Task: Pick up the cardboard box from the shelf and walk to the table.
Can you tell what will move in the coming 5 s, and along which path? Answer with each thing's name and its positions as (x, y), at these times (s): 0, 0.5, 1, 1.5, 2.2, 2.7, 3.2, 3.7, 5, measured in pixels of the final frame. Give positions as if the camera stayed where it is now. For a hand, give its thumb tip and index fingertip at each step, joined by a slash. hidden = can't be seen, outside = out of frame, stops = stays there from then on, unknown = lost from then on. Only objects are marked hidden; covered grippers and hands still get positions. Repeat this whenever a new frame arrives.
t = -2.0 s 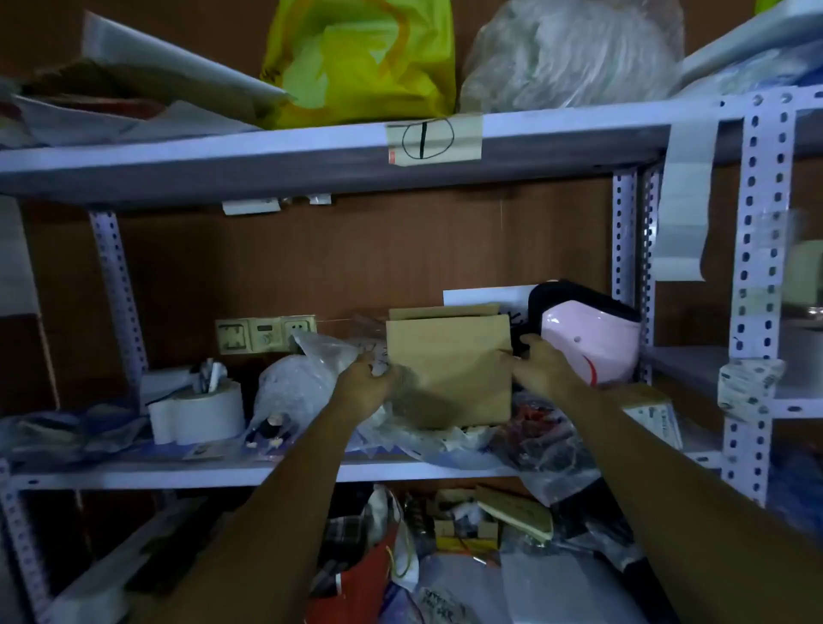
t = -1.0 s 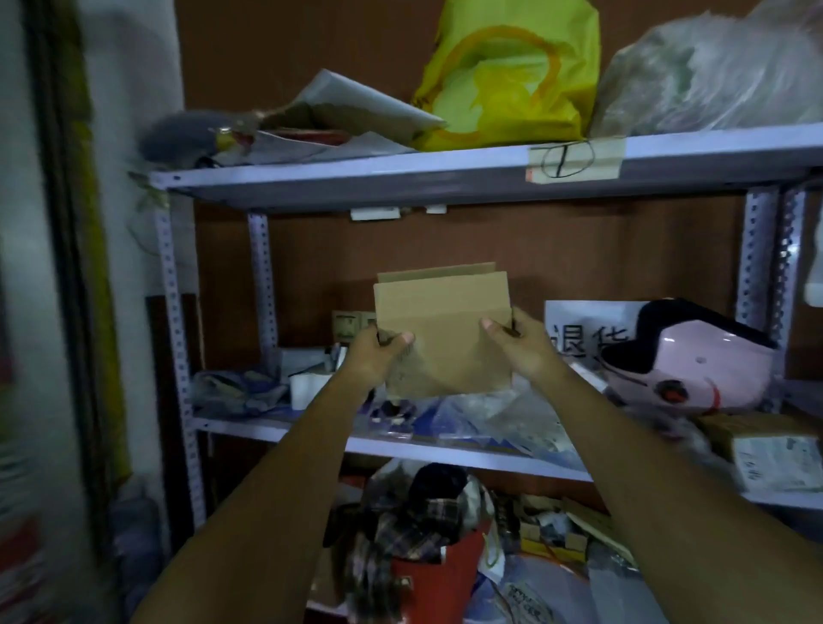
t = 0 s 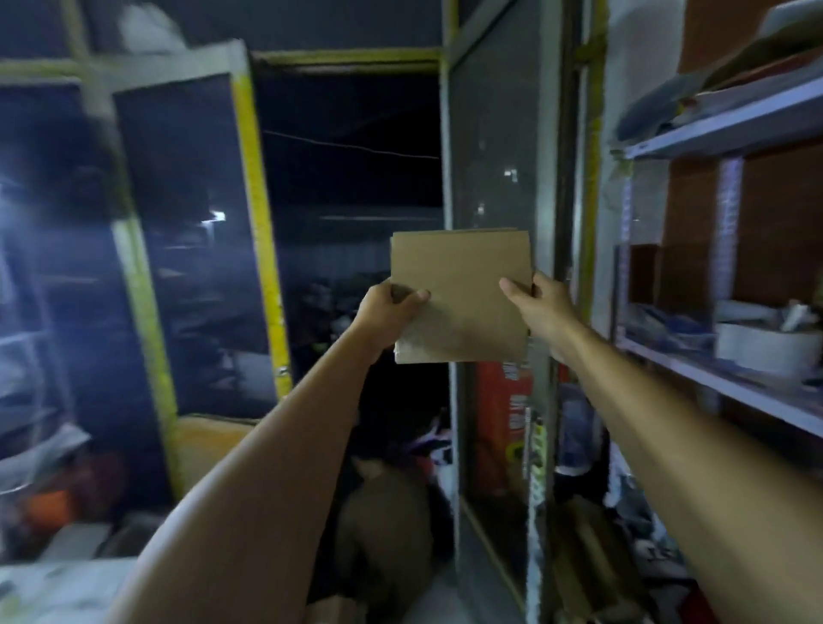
small brown cardboard box: (460, 296) outside outside hidden hidden hidden hidden hidden outside
left hand: (426, 291)/(417, 306) outside unknown
right hand: (500, 281)/(502, 277) (8, 333)/(61, 329) outside unknown

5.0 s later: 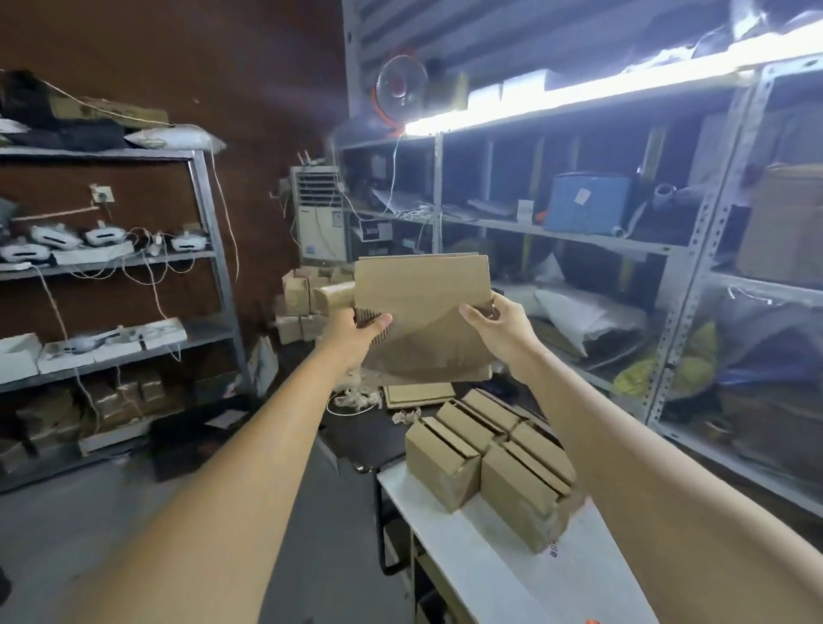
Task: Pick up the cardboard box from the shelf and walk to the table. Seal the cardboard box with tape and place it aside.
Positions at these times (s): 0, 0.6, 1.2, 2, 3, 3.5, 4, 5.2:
small brown cardboard box: (423, 319) (598, 388) (670, 510) (654, 570) (646, 570) (646, 571) (643, 567) (660, 592)
orange and blue tape dispenser: outside outside outside outside outside outside outside (685, 563)
left hand: (390, 311)/(378, 322) (568, 379)/(561, 370) (639, 493)/(631, 480) (627, 543)/(615, 522) (619, 540)/(624, 525) (618, 539)/(625, 524) (619, 536)/(624, 522) (640, 511)/(646, 529)
right hand: (463, 302)/(465, 295) (639, 390)/(650, 385) (734, 513)/(735, 524) (701, 595)/(707, 599) outside outside (647, 617)/outside (662, 531)/(671, 525)

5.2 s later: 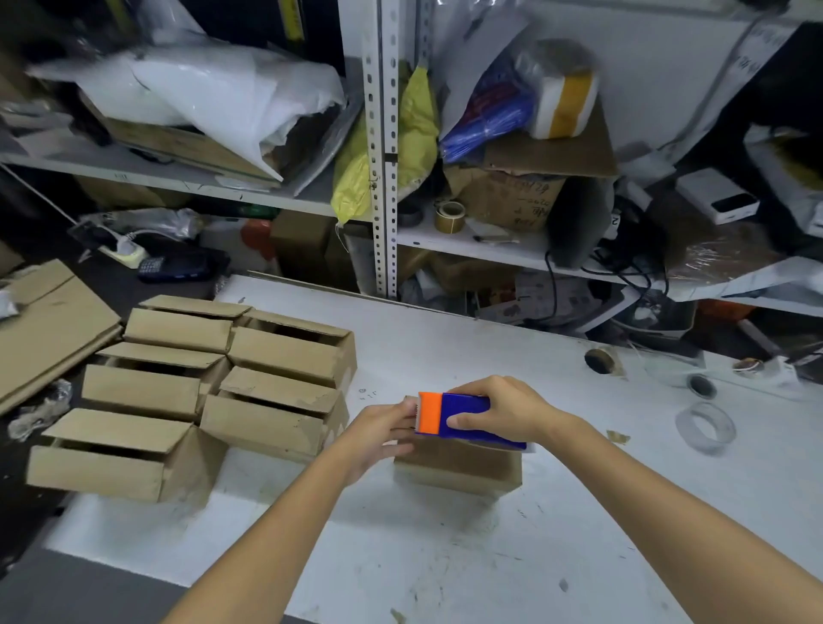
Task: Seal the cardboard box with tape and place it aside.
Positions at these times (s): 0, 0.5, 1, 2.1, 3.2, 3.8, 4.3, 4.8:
orange and blue tape dispenser: (471, 421) (466, 422) (457, 425) (444, 424) (455, 423) (457, 425) (457, 424) (466, 425)
left hand: (418, 399)/(428, 408) (418, 409)/(429, 413) (384, 422)/(388, 422) (398, 429)/(399, 419) (412, 426)/(408, 397) (411, 426)/(409, 403) (410, 430)/(411, 410) (418, 427)/(415, 404)
right hand: (447, 417)/(449, 388) (444, 420)/(447, 389) (429, 423)/(439, 398) (413, 422)/(410, 397) (423, 421)/(421, 398) (424, 423)/(422, 401) (423, 420)/(421, 400) (435, 423)/(433, 402)

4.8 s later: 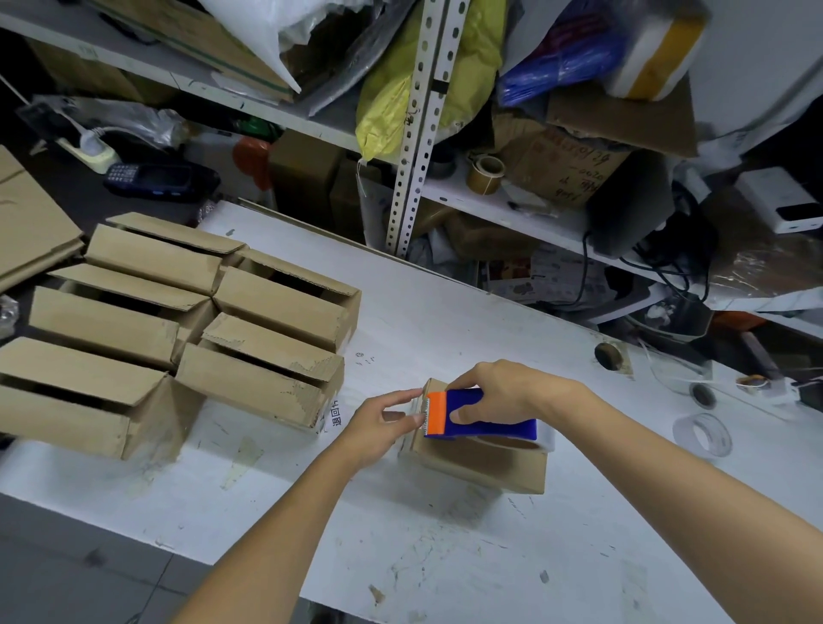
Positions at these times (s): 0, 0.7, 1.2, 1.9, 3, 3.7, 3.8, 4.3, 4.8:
small brown cardboard box: (477, 457) (484, 457) (486, 459) (490, 444) stops
orange and blue tape dispenser: (484, 417) (488, 421) (501, 423) (565, 449) (585, 476) (589, 473) (587, 469) (600, 454) (567, 454)
left hand: (427, 410)/(425, 384) (435, 408)/(427, 385) (438, 411)/(430, 386) (469, 420)/(448, 380) (470, 419)/(451, 378) (464, 417)/(442, 388) (464, 418)/(442, 381) (503, 425)/(487, 401) (494, 420)/(467, 414)
right hand: (450, 412)/(447, 385) (455, 417)/(451, 391) (471, 416)/(466, 388) (538, 443)/(529, 413) (575, 469)/(569, 444) (573, 453)/(572, 421) (568, 451)/(568, 420) (584, 435)/(586, 402) (549, 442)/(549, 406)

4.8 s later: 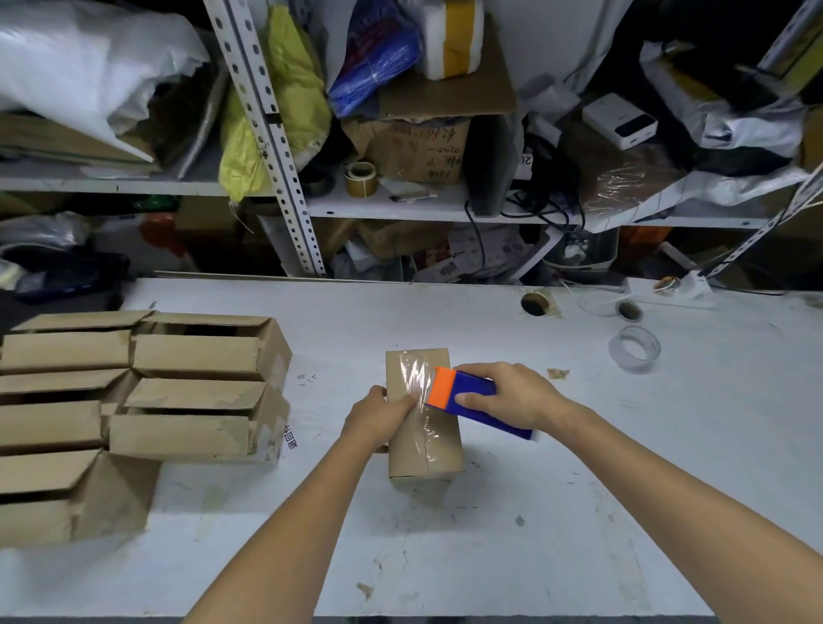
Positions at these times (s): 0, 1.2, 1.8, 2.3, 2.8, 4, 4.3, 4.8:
small brown cardboard box: (423, 414) (426, 414) (426, 414) (418, 413) (416, 416) (405, 420) (404, 398) (400, 322)
orange and blue tape dispenser: (480, 400) (513, 347) (511, 348) (493, 358) (520, 363) (497, 408) (499, 423) (499, 423)
left hand: (414, 393)/(396, 396) (354, 340)/(357, 343) (364, 361)/(370, 361) (381, 339)/(385, 363) (403, 356)/(398, 362) (383, 365)/(380, 361) (383, 337)/(375, 321) (393, 243)/(369, 239)
right hand: (458, 394)/(457, 363) (487, 345)/(477, 322) (485, 348)/(483, 325) (469, 355)/(466, 336) (505, 364)/(496, 339) (491, 435)/(477, 397) (460, 336)/(460, 325) (417, 262)/(414, 233)

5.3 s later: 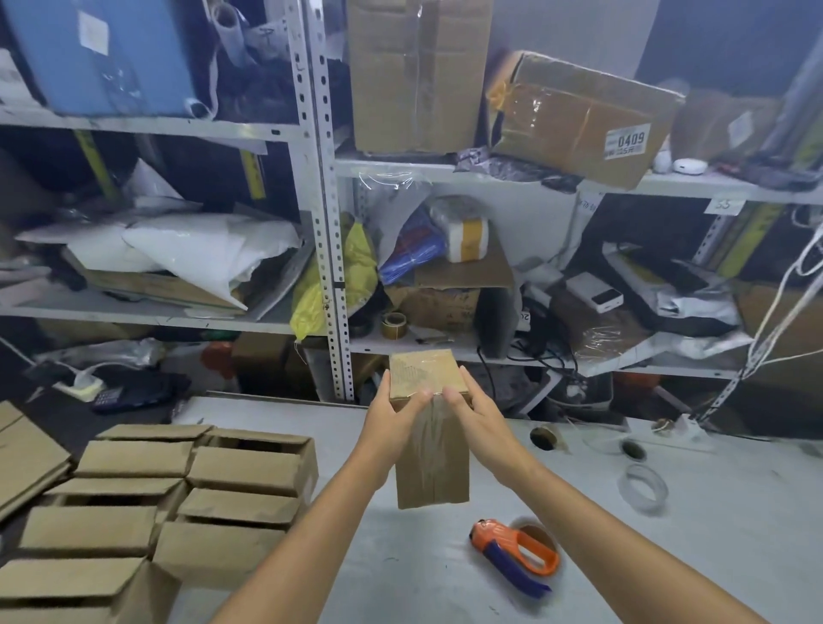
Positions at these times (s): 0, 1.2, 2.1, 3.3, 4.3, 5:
small brown cardboard box: (431, 428) (439, 420) (433, 452) (450, 394) (438, 463) (431, 522)
left hand: (430, 385)/(405, 364) (431, 381)/(414, 358) (447, 405)/(412, 368) (418, 393)/(402, 378) (435, 452)/(424, 427) (428, 512)/(422, 493)
right hand: (446, 385)/(453, 361) (478, 383)/(471, 363) (471, 390)/(473, 377) (490, 370)/(492, 365) (446, 455)/(447, 438) (455, 509)/(453, 505)

